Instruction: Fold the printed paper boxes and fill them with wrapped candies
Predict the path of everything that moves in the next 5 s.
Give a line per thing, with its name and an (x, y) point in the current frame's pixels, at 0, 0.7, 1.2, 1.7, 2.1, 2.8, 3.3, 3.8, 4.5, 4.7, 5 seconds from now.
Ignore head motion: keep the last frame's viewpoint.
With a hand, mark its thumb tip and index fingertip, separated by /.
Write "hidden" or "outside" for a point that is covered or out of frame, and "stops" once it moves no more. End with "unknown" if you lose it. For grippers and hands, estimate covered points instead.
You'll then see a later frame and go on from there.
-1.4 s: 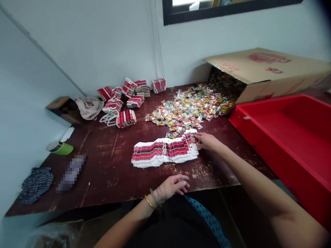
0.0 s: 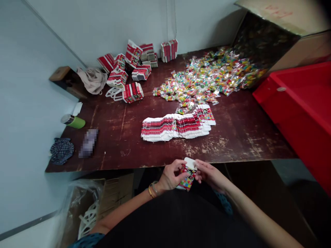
colorful printed paper box: (187, 176) (182, 182) (171, 180) (162, 155) (182, 148) (189, 158) (184, 155) (186, 153) (185, 157) (183, 160) (183, 164)
clear-wrapped candy: hidden hidden hidden hidden (234, 111) (196, 147) hidden hidden hidden hidden hidden
left hand: (189, 175)/(187, 164) (183, 175)/(186, 160) (170, 180)/(175, 168) (165, 159)/(168, 153) (186, 153)/(186, 144) (188, 151)/(194, 153) (180, 145)/(190, 152) (186, 154)/(189, 153) (186, 156)/(192, 156) stops
right hand: (194, 165)/(191, 165) (182, 170)/(179, 171) (212, 107)/(210, 106) (219, 88)/(223, 85) (233, 109)/(229, 109) (196, 150)/(195, 145) (192, 152)/(191, 153) (186, 153)/(182, 152) (192, 150)/(183, 153) (190, 155)/(183, 153) (187, 155)/(180, 153)

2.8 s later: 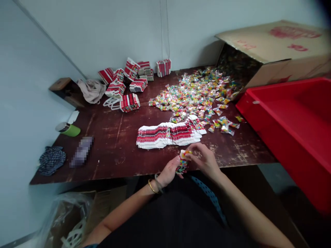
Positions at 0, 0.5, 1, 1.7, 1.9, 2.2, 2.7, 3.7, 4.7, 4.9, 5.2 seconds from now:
colorful printed paper box: (182, 164) (177, 161) (179, 159) (177, 162) (176, 165) (176, 169) (171, 169) (246, 196) hidden hidden hidden
left hand: (181, 157)/(187, 159) (173, 151)/(183, 158) (179, 160)/(182, 159) (179, 161)/(185, 162) (177, 159)/(185, 163) (177, 162)/(184, 163) (176, 168)/(182, 161) (191, 164)/(195, 161) (187, 172)/(186, 171) (188, 176)/(184, 176) (183, 171)/(179, 162)
right hand: (188, 156)/(187, 150) (184, 158)/(184, 158) (178, 159)/(175, 158) (183, 155)/(176, 159) (182, 159)/(176, 158) (180, 160)/(174, 159) (179, 164)/(172, 160) (221, 164)/(215, 159) (180, 164)/(180, 163) (182, 169)/(182, 169) (187, 163)/(183, 159)

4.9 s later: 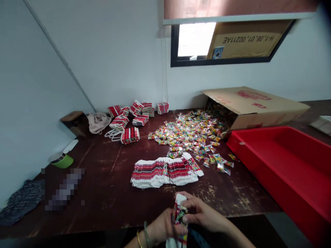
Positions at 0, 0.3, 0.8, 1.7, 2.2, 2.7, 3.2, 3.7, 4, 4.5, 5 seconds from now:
colorful printed paper box: (179, 220) (178, 223) outside outside outside (167, 202) (165, 205) (169, 206) (172, 201) (214, 232) hidden
clear-wrapped candy: hidden hidden hidden hidden (169, 153) (170, 183) (167, 193) hidden hidden hidden hidden
left hand: (188, 230)/(183, 229) (182, 222)/(178, 208) (172, 230)/(174, 229) (171, 237)/(176, 223) outside/(153, 236) (172, 204)/(172, 193) (175, 214)/(173, 200) (171, 205)/(175, 205) (172, 204)/(178, 199) (188, 216)/(192, 207) (176, 196)/(180, 190)
right hand: (181, 219)/(181, 219) (186, 211)/(183, 205) (180, 236)/(176, 230) (176, 245)/(169, 240) (170, 150)/(169, 151) (168, 187)/(171, 188) (171, 198)/(164, 194) (172, 204)/(169, 201) (175, 197)/(170, 195) (210, 220)/(203, 216) (157, 143)/(157, 133)

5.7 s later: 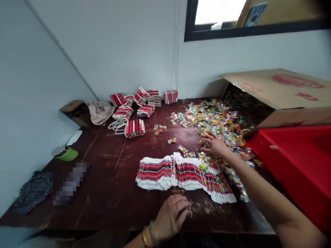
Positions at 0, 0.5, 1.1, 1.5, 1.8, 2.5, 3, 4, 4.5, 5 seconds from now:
colorful printed paper box: hidden hidden hidden (207, 204) (201, 238) outside outside outside (195, 230) (211, 239)
fanned row of flat printed boxes: (178, 174) (180, 175) (172, 175) stops
pile of wrapped candies: (217, 126) (221, 136) (226, 141) stops
clear-wrapped candy: hidden hidden (255, 206) (255, 206) (255, 206) (255, 206) (255, 206) (255, 206) (232, 222) (214, 221)
left hand: (187, 212)/(193, 207) (188, 230)/(194, 226) (192, 191)/(193, 179) (203, 210)/(201, 193) outside outside outside outside/(190, 245) (197, 240)/(193, 224) outside/(215, 234)
right hand: (200, 147)/(200, 139) (211, 160)/(207, 156) (201, 198)/(205, 187) (213, 223)/(211, 203) (208, 239)/(203, 225) outside/(205, 242) outside outside (241, 243)/(234, 226) (220, 234)/(216, 234)

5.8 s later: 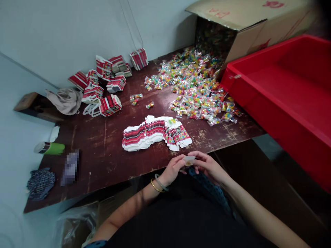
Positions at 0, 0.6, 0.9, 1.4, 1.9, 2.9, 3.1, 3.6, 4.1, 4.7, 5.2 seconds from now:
colorful printed paper box: (188, 163) (181, 161) (231, 172) hidden hidden hidden hidden hidden hidden hidden hidden
colorful printed paper box: hidden hidden hidden (179, 137) (175, 155) (179, 166) (181, 166) (182, 184) (179, 188) (169, 185) (180, 156)
left hand: (188, 161)/(192, 161) (187, 162)/(191, 156) (186, 162)/(189, 153) (173, 146)/(178, 145) (181, 161)/(182, 156) (190, 168)/(185, 167) (183, 162)/(179, 155) (180, 179)/(182, 181) (179, 178)/(183, 163) (169, 184)/(175, 168) (181, 157)/(184, 155)
right hand: (192, 159)/(188, 155) (186, 159)/(180, 154) (211, 158)/(205, 156) (184, 145)/(179, 143) (178, 151)/(175, 144) (182, 162)/(182, 164) (185, 159)/(183, 151) (184, 176)/(180, 173) (177, 173)/(176, 179) (197, 137)/(193, 131) (196, 141)/(194, 131)

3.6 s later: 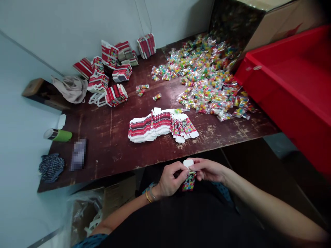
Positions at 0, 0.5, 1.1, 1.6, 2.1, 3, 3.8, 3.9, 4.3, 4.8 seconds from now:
colorful printed paper box: (189, 177) (186, 180) (176, 177) (187, 149) (192, 151) (188, 155) (189, 156) (189, 155) (215, 152) hidden
clear-wrapped candy: hidden hidden hidden (202, 126) (198, 144) hidden hidden hidden hidden hidden
left hand: (188, 172)/(189, 174) (186, 170)/(189, 156) (176, 176)/(182, 161) (188, 150)/(191, 149) (197, 161)/(197, 148) (196, 163)/(194, 156) (191, 154)/(197, 153) (192, 159)/(196, 154) (195, 158)/(198, 150) (188, 147)/(186, 143)
right hand: (191, 169)/(187, 166) (184, 166)/(183, 171) (206, 132)/(202, 125) (204, 135)/(202, 125) (202, 144)/(201, 141) (195, 151)/(192, 153) (196, 152)/(190, 149) (195, 152)/(189, 149) (222, 149)/(215, 144) (189, 131)/(185, 128)

